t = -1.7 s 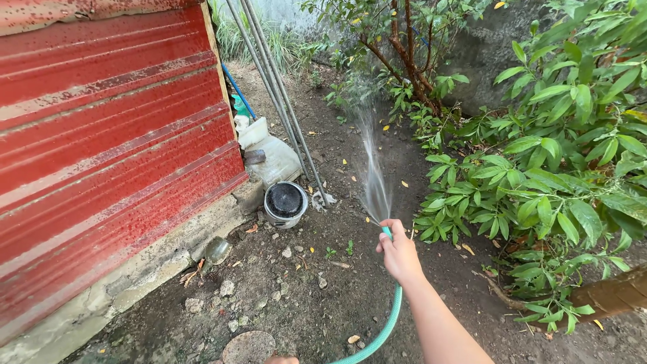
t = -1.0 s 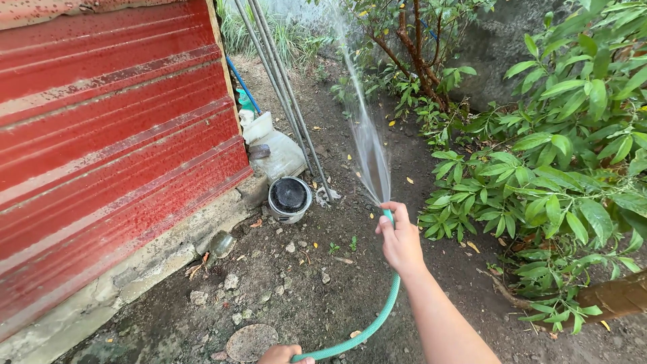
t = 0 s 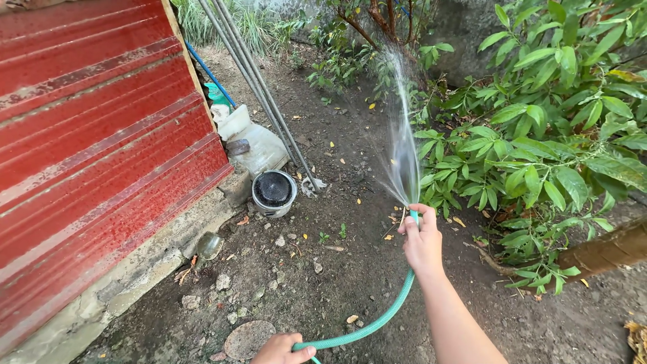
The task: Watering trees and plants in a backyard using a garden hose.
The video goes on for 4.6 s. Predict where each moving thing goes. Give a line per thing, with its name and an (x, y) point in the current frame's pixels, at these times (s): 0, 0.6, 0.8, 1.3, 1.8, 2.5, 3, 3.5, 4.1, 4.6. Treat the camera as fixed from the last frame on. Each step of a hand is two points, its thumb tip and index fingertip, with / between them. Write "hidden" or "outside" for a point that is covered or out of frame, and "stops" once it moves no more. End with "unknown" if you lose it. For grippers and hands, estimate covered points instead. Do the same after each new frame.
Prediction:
green garden hose: (391, 311) (386, 310) (384, 311) (381, 297) (389, 292) (390, 295) (396, 307) (399, 316) (400, 323) (405, 324)
left hand: (316, 349)/(298, 355) (315, 349)/(297, 355) (314, 349)/(296, 357) (315, 336)/(298, 345) (317, 333)/(297, 341) (319, 332)/(300, 344) (319, 343)/(299, 351) (317, 350)/(296, 354) (320, 351)/(301, 356) (324, 353)/(308, 359)
right hand: (409, 218)/(408, 209) (402, 214)/(400, 205) (399, 215)/(397, 205) (402, 199)/(402, 188) (428, 201)/(431, 191) (438, 205)/(442, 197) (426, 214)/(425, 206) (433, 226)/(432, 219) (444, 231)/(443, 223) (448, 231)/(449, 224)

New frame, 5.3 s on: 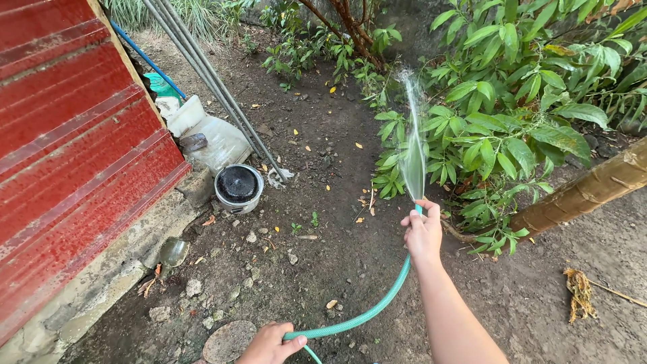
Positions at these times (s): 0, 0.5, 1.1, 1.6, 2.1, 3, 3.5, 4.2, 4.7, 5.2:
green garden hose: (382, 304) (379, 303) (369, 299) (384, 282) (367, 281) (367, 303) (352, 272) (409, 236) (399, 217) (382, 243)
right hand: (414, 212)/(415, 205) (408, 210)/(408, 203) (400, 203)/(399, 194) (402, 200)/(403, 192) (393, 201)/(394, 189) (385, 230)/(383, 220) (372, 215)/(367, 205) (418, 186)/(412, 187) (458, 278)/(451, 280) (436, 250)/(429, 246)

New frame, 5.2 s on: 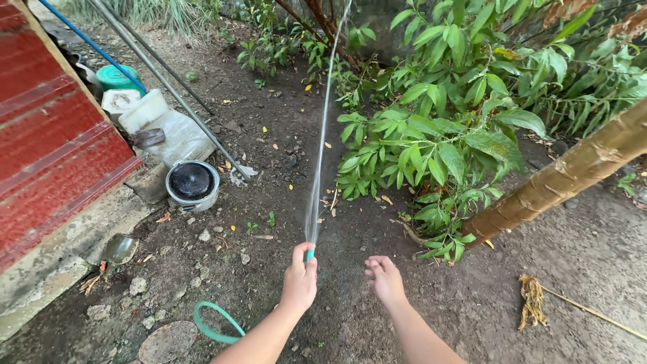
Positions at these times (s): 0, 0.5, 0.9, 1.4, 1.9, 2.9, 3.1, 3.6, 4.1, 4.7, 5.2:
green garden hose: (309, 256) (300, 264) (298, 316) (277, 296) (278, 301) (274, 303) (276, 303) (276, 298) (270, 306) stops
left hand: (311, 260)/(314, 249) (301, 268)/(305, 258) (305, 239)/(306, 227) (269, 223)/(270, 212) (270, 230)/(271, 217) (271, 237)/(273, 223) (274, 237)/(275, 224) (264, 237)/(264, 223) (265, 238)/(266, 224) (252, 239)/(250, 226) (258, 239)/(258, 227)
right hand: (372, 265)/(367, 260) (383, 312)/(379, 311) (299, 323)/(294, 297) (263, 317)/(254, 303) (261, 325)/(251, 311) (259, 321)/(250, 309) (259, 321)/(250, 309) (259, 316)/(250, 304) (257, 320)/(250, 308) (258, 322)/(248, 305) (255, 323)/(249, 310)

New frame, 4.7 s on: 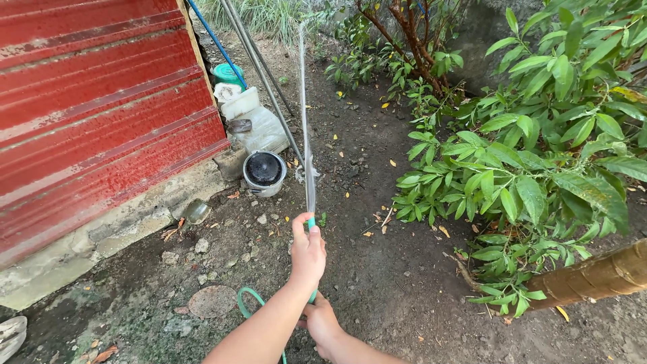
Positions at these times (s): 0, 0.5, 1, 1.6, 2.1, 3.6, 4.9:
green garden hose: (313, 296) (312, 297) (312, 297) (308, 296) (311, 296) (311, 296) (320, 222)

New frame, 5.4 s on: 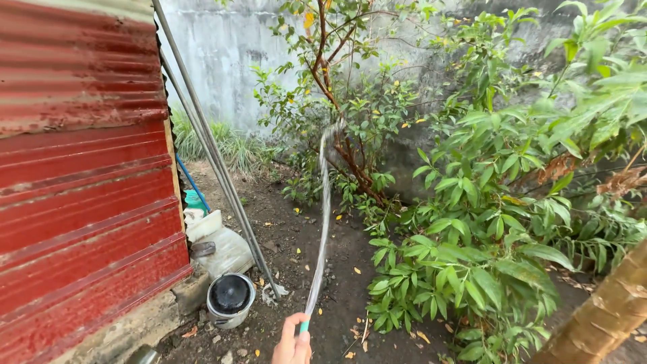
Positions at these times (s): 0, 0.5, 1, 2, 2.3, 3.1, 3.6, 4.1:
green garden hose: (304, 328) (291, 323) (305, 312) outside outside outside outside outside
left hand: (304, 332)/(307, 317) (293, 327)/(300, 314) (306, 315)/(312, 303) (323, 326)/(328, 309) (339, 349)/(328, 315) outside outside outside

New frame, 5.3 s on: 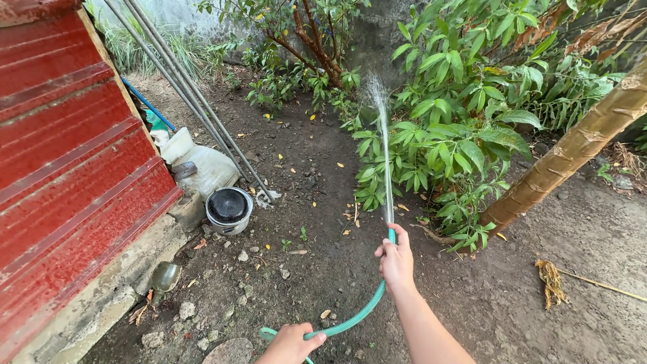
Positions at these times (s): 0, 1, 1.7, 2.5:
green garden hose: (366, 310) (382, 316) stops
right hand: (387, 241)/(386, 225) (400, 244)/(396, 229) stops

